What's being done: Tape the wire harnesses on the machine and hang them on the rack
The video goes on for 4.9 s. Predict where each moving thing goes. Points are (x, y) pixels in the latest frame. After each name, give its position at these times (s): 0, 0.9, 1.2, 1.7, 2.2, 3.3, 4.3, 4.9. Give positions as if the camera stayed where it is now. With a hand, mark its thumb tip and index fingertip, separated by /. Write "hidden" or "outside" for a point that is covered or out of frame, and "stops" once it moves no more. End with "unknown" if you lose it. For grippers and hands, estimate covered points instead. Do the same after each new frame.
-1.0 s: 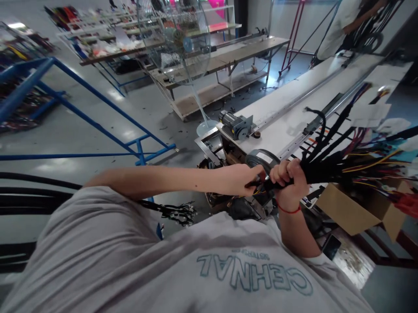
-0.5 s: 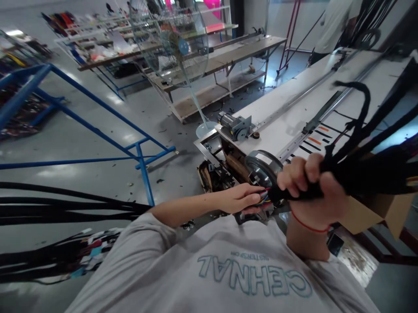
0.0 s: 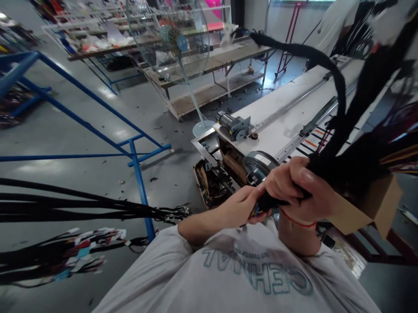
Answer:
black wire harness with coloured connectors: (333, 170) (295, 144) (283, 145) (317, 140) (325, 135) (297, 142) (279, 168) (279, 169)
left hand: (268, 182)/(265, 215) (263, 170)/(263, 186) (266, 173)/(263, 175) (263, 184)/(271, 199) (264, 190)/(265, 217) (268, 167)/(267, 171) (258, 194)/(257, 207) (268, 186)/(258, 196)
right hand: (303, 175)/(307, 196) (285, 154)/(281, 153) (268, 146)/(273, 145) (309, 132)/(307, 140) (297, 132)/(302, 152) (278, 136)/(279, 148) (266, 181)/(261, 184) (272, 180)/(264, 183)

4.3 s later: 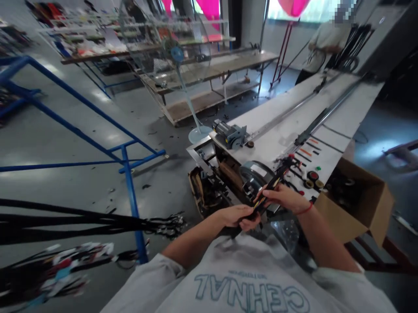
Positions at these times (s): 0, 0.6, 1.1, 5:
black wire harness with coloured connectors: (276, 181) (272, 182) (270, 176) (252, 160)
left hand: (255, 208)/(253, 221) (265, 200)/(255, 209) (257, 195)/(255, 210) unknown
right hand: (263, 194)/(258, 197) (269, 194)/(261, 195) (258, 194)/(260, 190) (336, 174)/(343, 174)

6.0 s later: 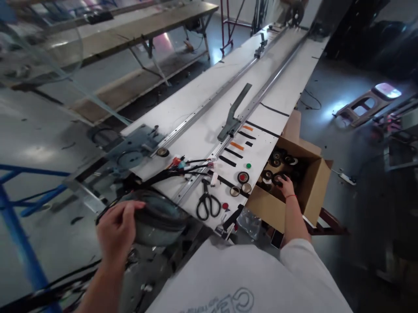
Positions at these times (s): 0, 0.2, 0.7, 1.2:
black tape roll: hidden (269, 193) (136, 272) (180, 217)
left hand: (129, 206)/(140, 210) (125, 206)/(135, 205) (137, 273)/(153, 253) (188, 206)/(191, 226)

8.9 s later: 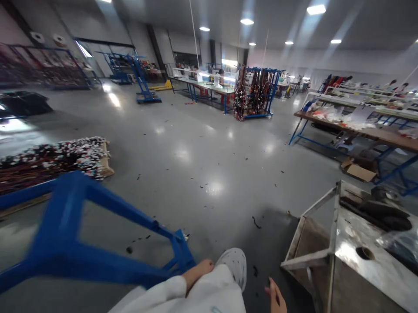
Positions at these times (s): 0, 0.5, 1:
black tape roll: hidden (285, 193) (304, 157)

